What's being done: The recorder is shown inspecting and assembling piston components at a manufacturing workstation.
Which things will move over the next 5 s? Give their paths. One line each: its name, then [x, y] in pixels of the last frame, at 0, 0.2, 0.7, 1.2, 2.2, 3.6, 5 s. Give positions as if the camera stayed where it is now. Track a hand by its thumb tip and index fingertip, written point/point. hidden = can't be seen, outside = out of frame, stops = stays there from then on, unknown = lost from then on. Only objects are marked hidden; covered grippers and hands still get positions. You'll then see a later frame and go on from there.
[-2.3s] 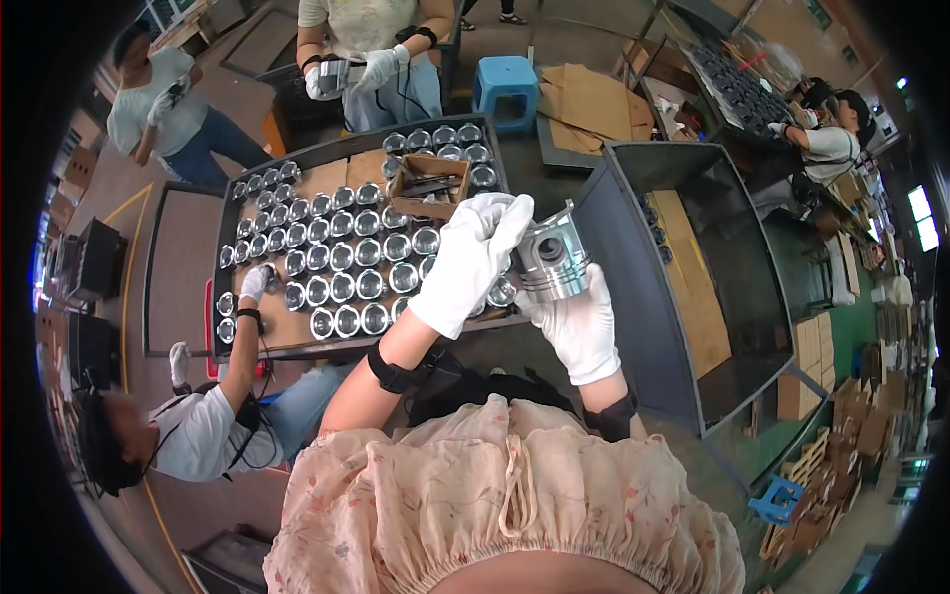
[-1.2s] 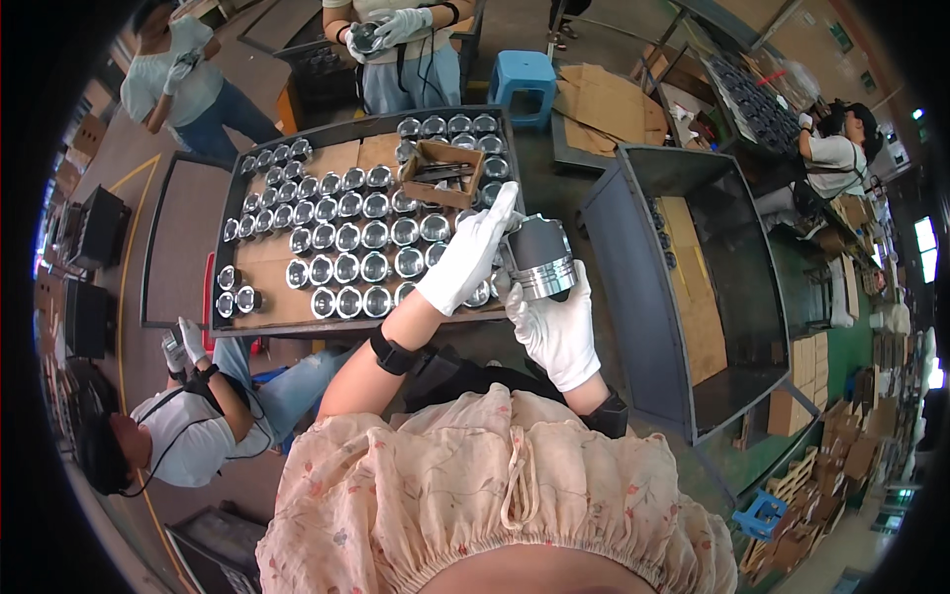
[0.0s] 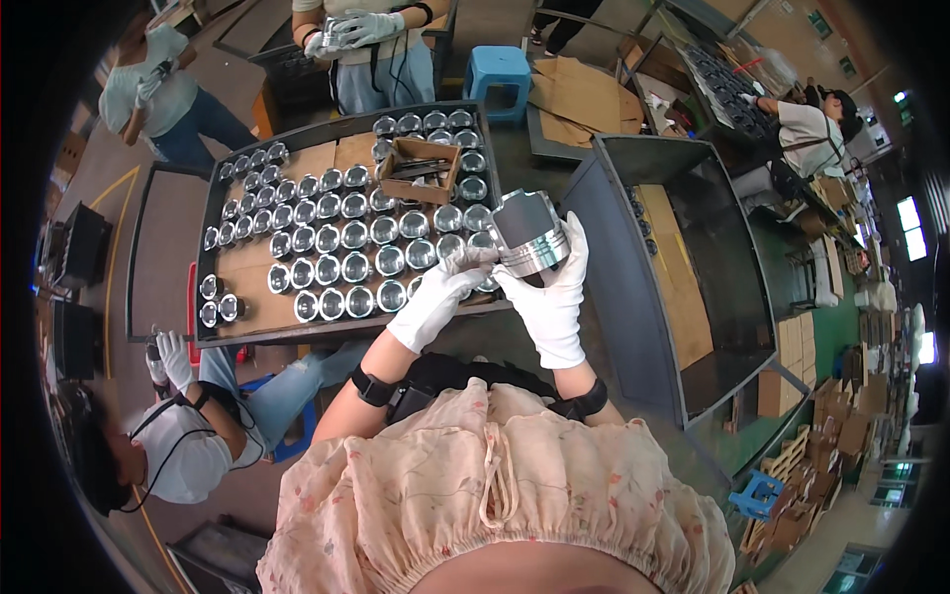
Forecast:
silver metal piston: [528, 233] [536, 234] [533, 268] [565, 287] [557, 281] [543, 288] [548, 284]
left hand: [484, 276]/[494, 257] [489, 271]/[502, 258] [545, 310]/[536, 224] [557, 321]/[559, 243] [555, 326]/[545, 245] [520, 313]/[541, 286] [519, 305]/[546, 283]
right hand: [501, 275]/[566, 216] [510, 272]/[577, 220] [606, 245]/[551, 217] [555, 261]/[527, 233] [575, 257]/[542, 246] [588, 243]/[550, 227] [586, 239]/[555, 224]

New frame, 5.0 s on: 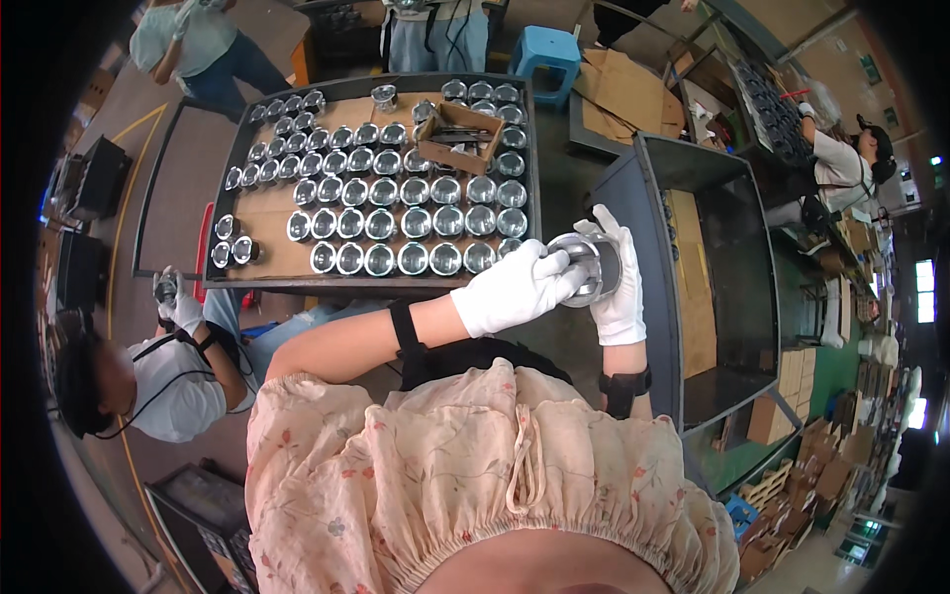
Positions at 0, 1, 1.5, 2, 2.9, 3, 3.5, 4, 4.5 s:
silver metal piston: [583, 269] [589, 271] [594, 256] [577, 273] [566, 276] [566, 282] [624, 264] [561, 281] [427, 310]
left hand: [550, 286]/[582, 268] [564, 295]/[591, 266] [556, 282]/[577, 247] [562, 302]/[574, 275] [549, 298]/[546, 296] [551, 300]/[549, 300] [560, 308]/[573, 291] [536, 315]/[519, 291] [420, 316]/[418, 317]
right hand: [628, 231]/[598, 211] [632, 237]/[604, 214] [633, 226]/[611, 211] [608, 245]/[592, 225] [595, 247]/[590, 223] [597, 252]/[593, 228] [667, 239]/[642, 215] [594, 245]/[593, 227] [435, 278]/[429, 287]

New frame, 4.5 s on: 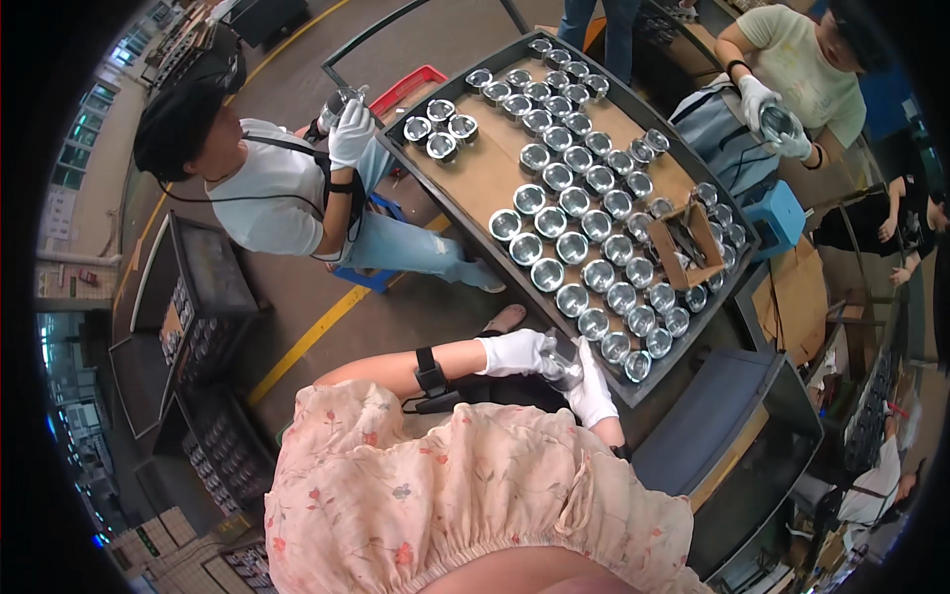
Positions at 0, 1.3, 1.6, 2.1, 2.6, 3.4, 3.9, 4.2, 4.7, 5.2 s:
silver metal piston: [560, 364] [457, 175] stops
silver metal piston: [534, 156] [534, 156] [534, 156] [533, 163] [510, 186] [684, 335] [666, 334] [662, 316] [683, 353] [681, 341]
left hand: [557, 372]/[551, 365] [483, 219]/[481, 216] [530, 185]/[532, 178] [546, 168]/[537, 169] [491, 151]/[504, 160] [669, 362]/[667, 335] [657, 287]/[680, 298] [651, 265]/[673, 280] [698, 309]/[694, 299] [690, 306]/[693, 291]
right hand: [584, 343]/[569, 339] [586, 317]/[578, 318] [596, 344]/[590, 342] [598, 388]/[592, 385] [614, 307]/[604, 299] [705, 351]/[661, 318] [633, 349]/[721, 315] [642, 359]/[709, 322] [709, 366]/[672, 319] [669, 363]/[693, 322]

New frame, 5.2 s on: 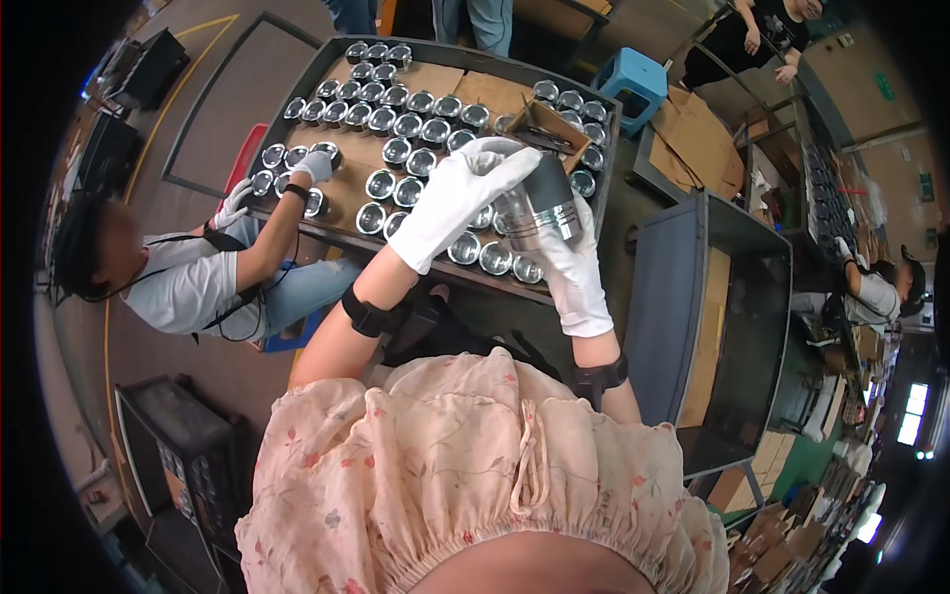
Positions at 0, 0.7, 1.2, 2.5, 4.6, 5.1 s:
silver metal piston: [537, 205] [524, 216] [559, 201] [543, 225] [342, 194] [342, 194]
silver metal piston: [371, 218] [371, 218] [371, 218] [371, 218] [375, 212] [499, 181]
left hand: [522, 167]/[525, 156] [522, 177]/[537, 163] [487, 184]/[494, 184] [539, 248]/[533, 176] [374, 190]/[372, 205] [511, 195]/[522, 169]
right hand: [542, 233]/[553, 188] [575, 213]/[491, 211] [562, 232]/[576, 191] [584, 199]/[545, 177] [512, 253]/[501, 249] [543, 224]/[504, 224]

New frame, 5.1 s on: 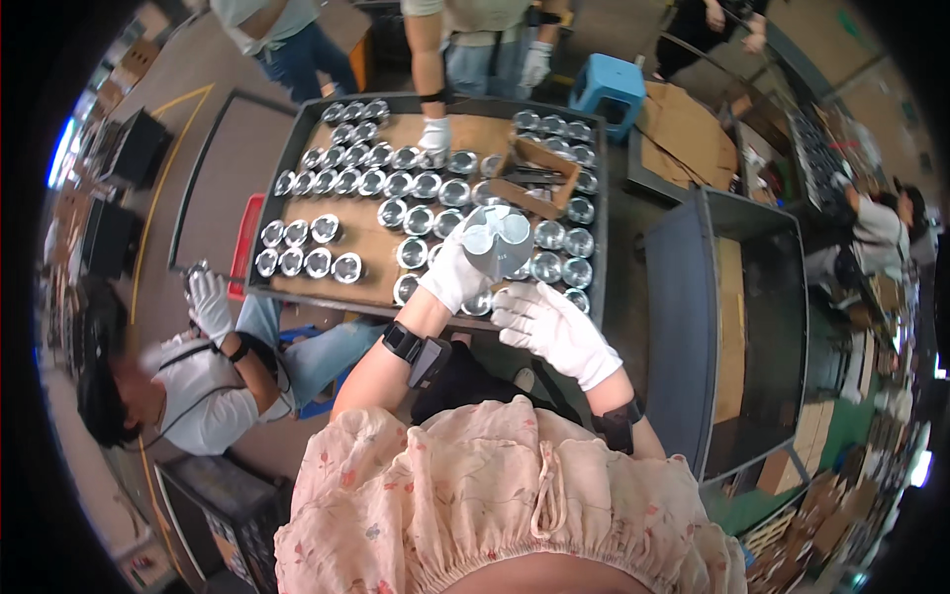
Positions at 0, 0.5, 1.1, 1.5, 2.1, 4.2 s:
silver metal piston: [497, 241] [636, 311] [577, 283] [596, 270] [627, 266] [577, 293]
left hand: [511, 258]/[517, 227] [588, 305]/[594, 291] [566, 283]/[573, 242] [564, 239]/[557, 189] [597, 273]/[583, 222] [575, 310]/[568, 253]
right hand: [547, 284]/[510, 290] [642, 309]/[626, 264] [600, 305]/[611, 268] [624, 276]/[562, 267] [657, 273]/[602, 247] [591, 265]/[575, 246]

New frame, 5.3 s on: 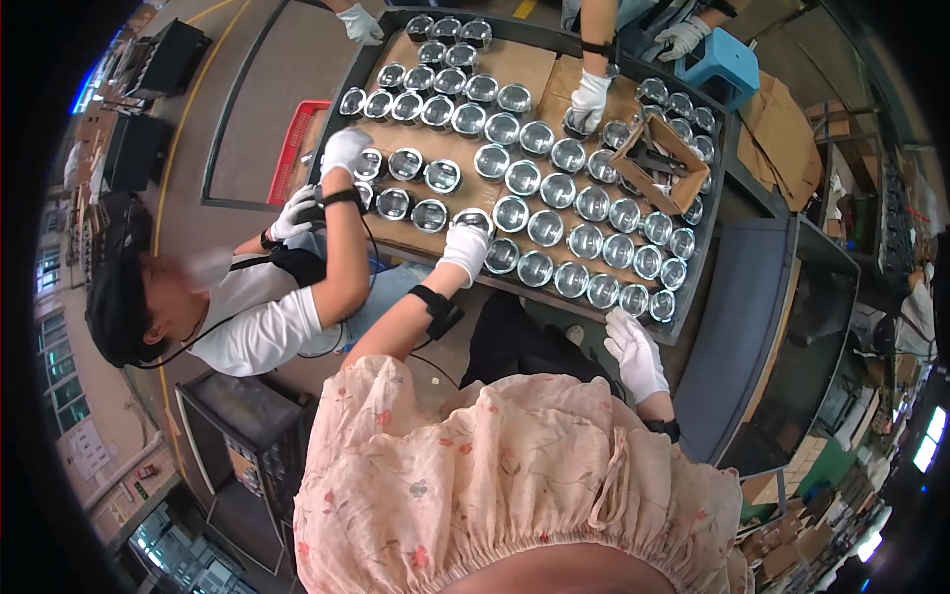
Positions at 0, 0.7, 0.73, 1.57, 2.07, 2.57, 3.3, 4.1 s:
silver metal piston: [491, 160] [491, 160] [491, 160] [493, 175] [624, 271] [720, 354] [705, 250] [734, 333]
left hand: [475, 246]/[475, 242] [493, 188]/[489, 189] [499, 175]/[495, 176] [492, 167]/[478, 157] [642, 283]/[650, 260] [719, 378]/[713, 370] [718, 286]/[720, 217] [743, 326]/[747, 294]
right hand: [630, 323]/[618, 311] [642, 334]/[632, 321] [643, 337]/[633, 324] [651, 335]/[639, 322] [674, 336]/[641, 327] [745, 364]/[721, 318] [862, 476]/[919, 412] [749, 337]/[697, 331]

